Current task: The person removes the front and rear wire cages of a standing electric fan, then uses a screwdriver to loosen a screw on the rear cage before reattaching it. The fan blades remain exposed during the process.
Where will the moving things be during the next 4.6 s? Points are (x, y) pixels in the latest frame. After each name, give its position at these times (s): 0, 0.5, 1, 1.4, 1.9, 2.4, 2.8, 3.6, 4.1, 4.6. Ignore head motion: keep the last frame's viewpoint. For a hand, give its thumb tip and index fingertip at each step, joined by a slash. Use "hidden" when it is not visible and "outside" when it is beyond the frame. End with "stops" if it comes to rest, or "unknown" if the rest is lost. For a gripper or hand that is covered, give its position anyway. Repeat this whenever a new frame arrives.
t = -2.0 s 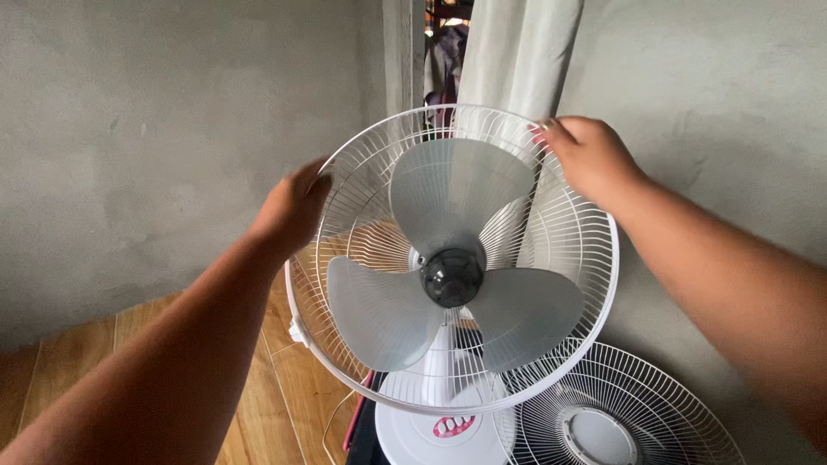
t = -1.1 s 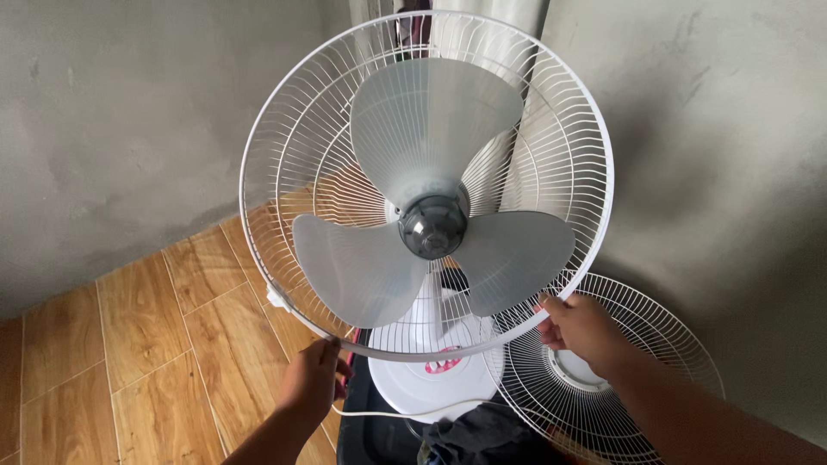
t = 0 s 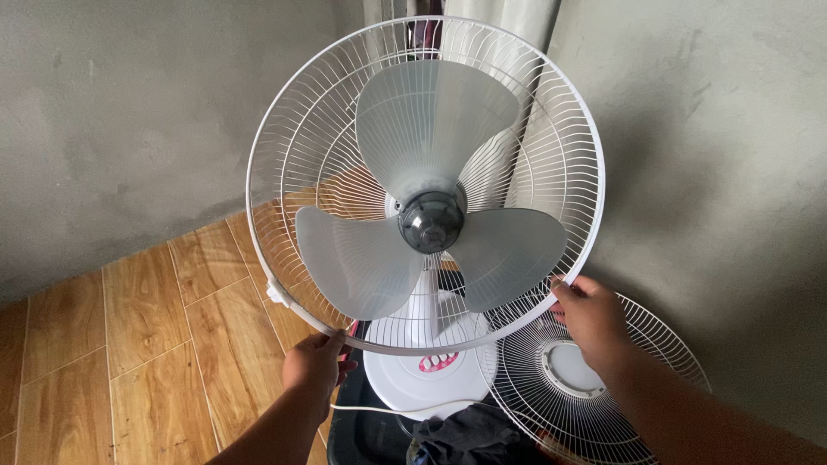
white plastic fan guard ring: (425, 185) (426, 188) (426, 190) (428, 183) (431, 184) (434, 180) (402, 198) (419, 178) (416, 195) (457, 206)
left hand: (341, 335)/(346, 343) (342, 338)/(347, 347) (342, 340)/(350, 349) (352, 341)/(359, 347) (371, 349)/(372, 355) (395, 350)/(399, 359) (394, 350)/(398, 350) (323, 314)/(340, 320) (314, 311)/(323, 322) (299, 206)/(257, 172)
right hand: (554, 285)/(550, 285) (553, 296)/(548, 295) (540, 310)/(535, 317) (535, 312)/(529, 312) (529, 319)/(528, 324) (491, 340)/(487, 348) (485, 349)/(479, 355) (555, 266)/(575, 256) (537, 88)/(537, 38) (530, 23)/(513, 10)

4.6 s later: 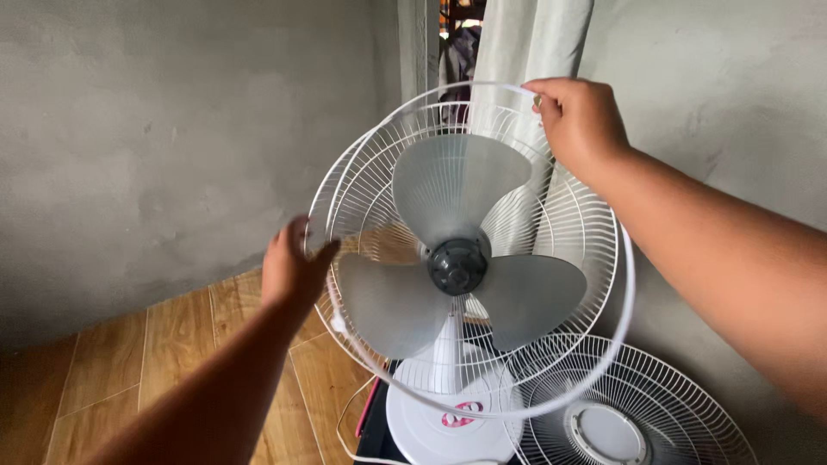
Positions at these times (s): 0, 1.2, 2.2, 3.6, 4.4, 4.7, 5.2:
white plastic fan guard ring: (478, 248) (456, 253) (447, 232) (452, 247) (455, 228) (457, 225) (455, 220)
left hand: (338, 242)/(305, 212) (349, 154)/(349, 141) (326, 178)/(320, 188) (309, 231)/(303, 237) (354, 356)/(359, 363) (357, 354)/(358, 362) (365, 351)/(366, 354)
right hand: (543, 99)/(528, 89) (545, 130)/(529, 112) (587, 171)/(584, 145) (604, 227)/(599, 231) (542, 369)/(532, 370) (536, 369)/(527, 376) (526, 365)/(521, 376)

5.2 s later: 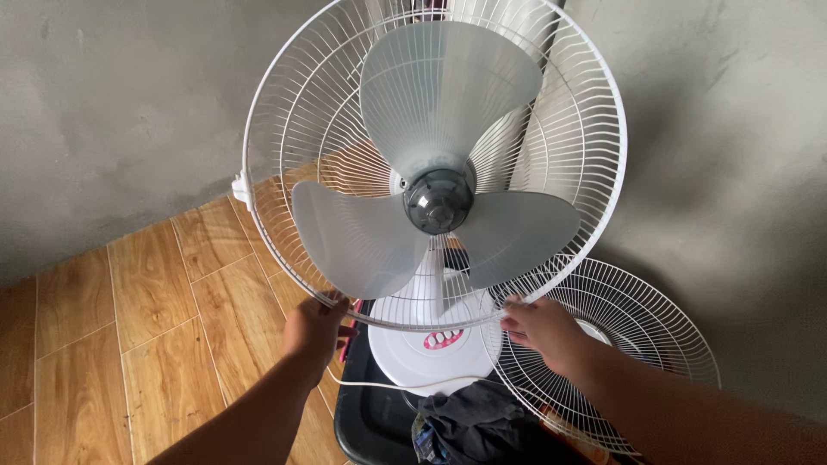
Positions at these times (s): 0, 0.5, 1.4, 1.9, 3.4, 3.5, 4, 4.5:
white plastic fan guard ring: (434, 151) (439, 157) (439, 147) (426, 156) (439, 185) (445, 190) (459, 175) (467, 178)
left hand: (342, 299)/(344, 303) (348, 305)/(345, 322) (399, 326)/(401, 335) (407, 332)/(413, 339) (285, 243)/(277, 249) (285, 236)/(278, 240) (272, 220)/(281, 226) (264, 216)/(276, 215)
right hand: (511, 303)/(507, 313) (503, 313)/(503, 327) (494, 320)/(489, 329) (543, 291)/(536, 305) (438, 64)/(419, 16) (392, 70)/(364, 21) (332, 37)/(328, 33) (332, 44)/(327, 41)

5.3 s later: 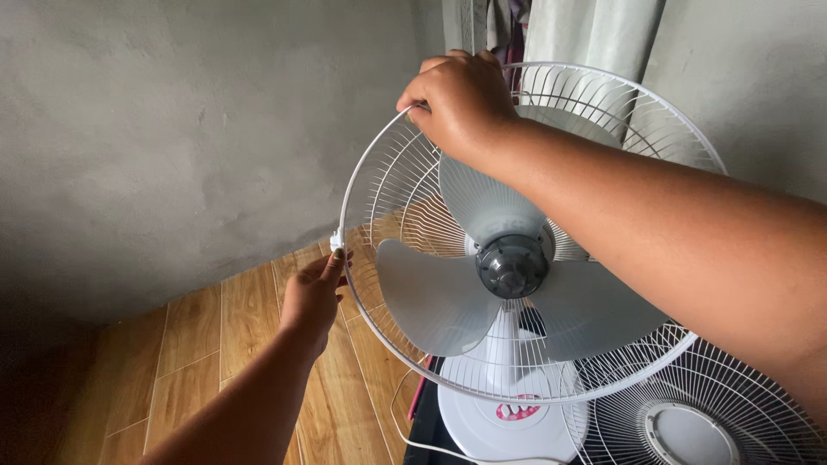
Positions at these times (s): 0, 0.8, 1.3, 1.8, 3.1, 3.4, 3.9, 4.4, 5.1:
white plastic fan guard ring: (534, 232) (519, 244) (502, 245) (495, 253) (499, 250) (498, 249) (499, 248) (488, 268) (457, 270)
left hand: (339, 255)/(348, 257) (340, 241)/(334, 238) (342, 255)/(330, 242) (346, 269)/(339, 253) (346, 267)/(345, 254) (341, 276)/(348, 270) (352, 281)/(348, 274) (346, 276)/(342, 281) (279, 251)/(273, 291)
right hand: (411, 112)/(407, 111) (419, 107)/(411, 104) (445, 99)/(440, 81) (470, 100)/(458, 78) (486, 89)/(473, 68) (490, 84)/(475, 64) (483, 74)/(479, 58) (484, 67)/(487, 60) (677, 128)/(679, 115)

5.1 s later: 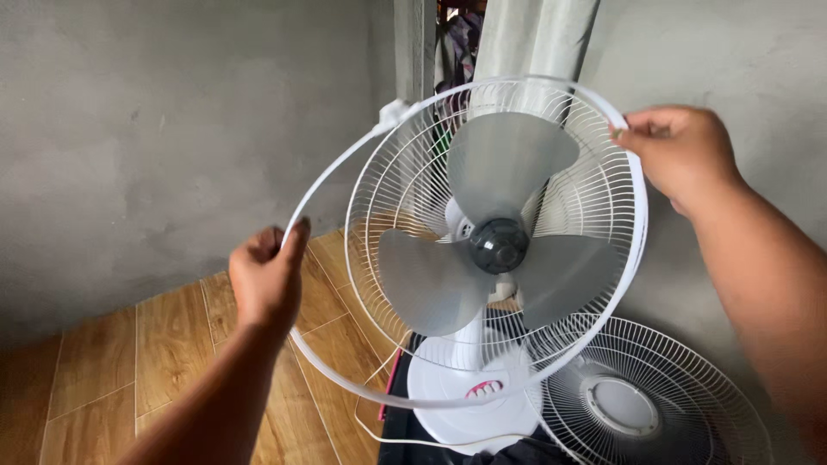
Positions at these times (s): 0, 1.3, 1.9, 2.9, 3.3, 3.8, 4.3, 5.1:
white plastic fan guard ring: (464, 242) outside (755, 271) (485, 225) (493, 232) (504, 226) (478, 219) (472, 218)
left hand: (303, 225)/(294, 263) (790, 185)/(765, 197) (578, 156)/(577, 168) (351, 160)/(353, 161) (355, 185)/(354, 180) (371, 320)/(368, 333) (383, 340)/(388, 355) (380, 335)/(380, 355)
right hand: (616, 139)/(616, 131) outside outside (584, 93)/(577, 81) (595, 118)/(589, 100) (644, 256)/(649, 265) (560, 342)/(562, 355) (597, 297)/(590, 314)

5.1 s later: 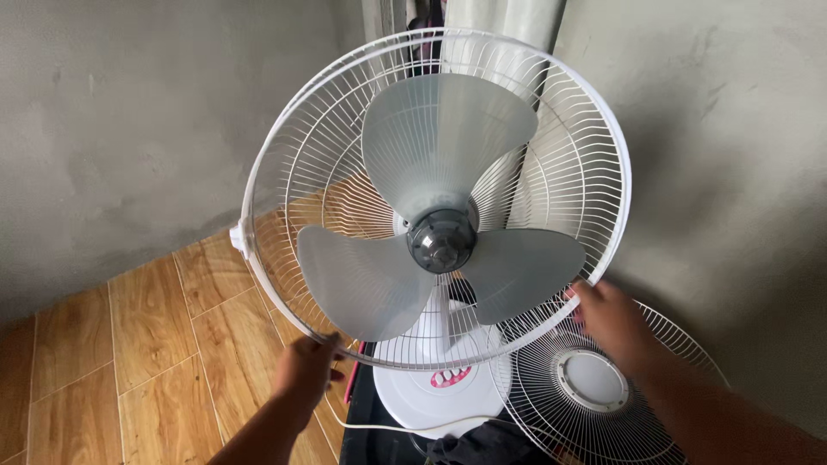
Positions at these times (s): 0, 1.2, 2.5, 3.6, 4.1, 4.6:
white plastic fan guard ring: (437, 199) (419, 242) (438, 196) (438, 222) (446, 221) (441, 228)
left hand: (339, 336)/(342, 354) (255, 247)/(262, 254) (251, 191)/(264, 179) (261, 169)/(259, 160) (310, 106)/(303, 100) (297, 129)/(293, 119)
right hand: (579, 285)/(571, 301) (612, 134)/(602, 99) (528, 26)/(511, 18) (551, 74)/(543, 51) (553, 66)/(547, 46) (553, 90)/(559, 78)

